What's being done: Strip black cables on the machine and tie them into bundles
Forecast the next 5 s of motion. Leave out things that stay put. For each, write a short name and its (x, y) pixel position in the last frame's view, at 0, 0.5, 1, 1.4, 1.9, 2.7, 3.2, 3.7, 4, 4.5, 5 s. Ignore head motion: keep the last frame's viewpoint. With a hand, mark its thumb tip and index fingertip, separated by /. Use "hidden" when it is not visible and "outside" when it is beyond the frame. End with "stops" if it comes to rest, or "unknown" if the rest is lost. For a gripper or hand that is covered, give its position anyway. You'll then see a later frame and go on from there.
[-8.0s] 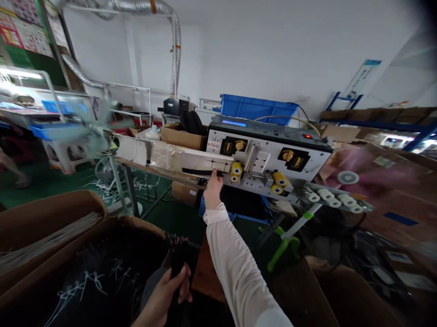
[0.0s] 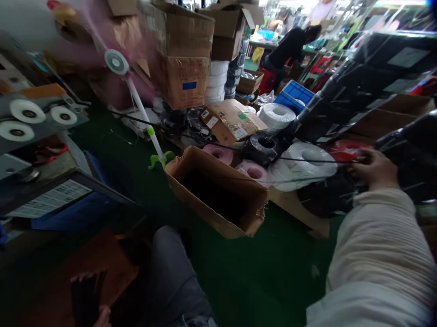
long black supply cable: hidden hidden (165, 131) (119, 121) (87, 154) (87, 154) (87, 154) (87, 154) (87, 154) hidden hidden

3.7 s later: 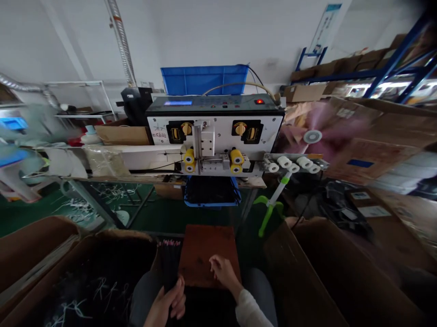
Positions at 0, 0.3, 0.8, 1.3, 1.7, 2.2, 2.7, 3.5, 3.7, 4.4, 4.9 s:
bundle of cut black cables: (169, 270) (169, 270) (161, 274) (147, 283) (143, 286) (126, 278) (147, 272) (147, 278) (147, 276) (142, 284) (143, 284)
left hand: (179, 279)/(182, 288) (180, 281)/(183, 285) (171, 283)/(176, 288) (159, 293)/(165, 300) (155, 296)/(162, 302) (142, 282)/(148, 285) (159, 281)/(171, 280) (164, 282)/(170, 280) (163, 281)/(170, 280) (155, 291)/(162, 293) (156, 291)/(163, 294)
right hand: (211, 260)/(209, 263) (212, 262)/(209, 265) (183, 228)/(180, 225) (171, 177)/(174, 175) (172, 175)/(173, 172) (159, 293)/(163, 298) (156, 245)/(153, 232) (159, 247)/(155, 235) (156, 247)/(152, 236) (171, 174)/(176, 176) (214, 191)/(217, 191)

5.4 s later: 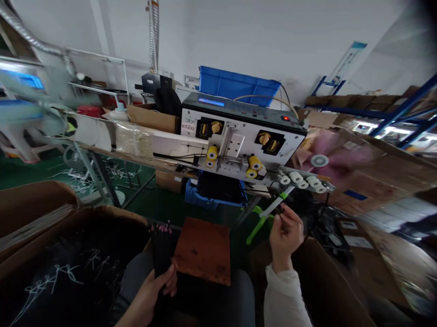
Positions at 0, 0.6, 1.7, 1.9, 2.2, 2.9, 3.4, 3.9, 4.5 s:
bundle of cut black cables: (162, 254) (159, 235) (155, 243) (154, 245) (147, 246) (149, 249) (151, 250) (154, 249) (155, 253)
left hand: (175, 264)/(176, 269) (173, 243)/(175, 243) (169, 250)/(171, 250) (168, 252)/(170, 252) (162, 254)/(165, 255) (164, 257)/(166, 258) (165, 258)/(169, 259) (168, 258)/(170, 260) (168, 262)/(171, 265)
right hand: (275, 217)/(279, 217) (243, 202)/(240, 200) (213, 189)/(207, 182) (203, 188)/(201, 185) (207, 189)/(208, 182) (216, 187)/(213, 176) (211, 186)/(209, 180) (208, 187)/(206, 178) (212, 182)/(207, 180)

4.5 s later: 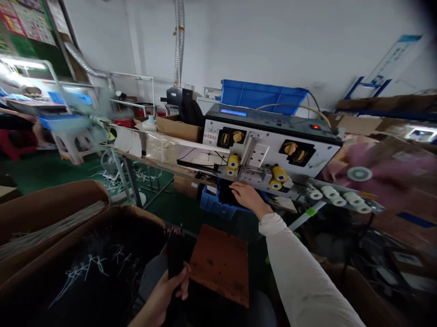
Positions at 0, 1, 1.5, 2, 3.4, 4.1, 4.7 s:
bundle of cut black cables: (175, 257) (163, 261) (161, 261) (137, 254) (191, 260) (191, 263) (174, 260)
left hand: (187, 268)/(190, 272) (174, 273)/(179, 277) (172, 275)/(176, 278) (154, 261)/(157, 266) (201, 277)/(205, 273) (201, 281)/(204, 278) (182, 266)/(190, 269)
right hand: (233, 191)/(227, 189) (219, 165)/(215, 166) (215, 162)/(213, 163) (198, 218)/(190, 221) (210, 230)/(203, 228) (208, 228)/(203, 227) (219, 246)/(212, 245)

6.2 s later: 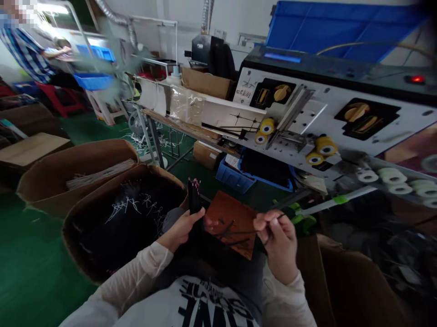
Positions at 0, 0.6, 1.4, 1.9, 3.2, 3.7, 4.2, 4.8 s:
bundle of cut black cables: (195, 203) (208, 203) (193, 199) (185, 200) (250, 182) (301, 142) (316, 152) (309, 151)
left hand: (206, 209)/(205, 219) (217, 213)/(215, 220) (205, 205)/(206, 208) (197, 206)/(199, 211) (273, 189)/(265, 191) (360, 104)/(363, 108) (390, 113)/(386, 119) (373, 126)/(367, 133)
right hand: (269, 215)/(263, 217) (223, 190)/(217, 192) (220, 172)/(217, 167) (246, 123)/(238, 126) (272, 185)/(263, 173) (232, 208)/(237, 195) (232, 218)/(232, 213) (246, 215)/(245, 214)

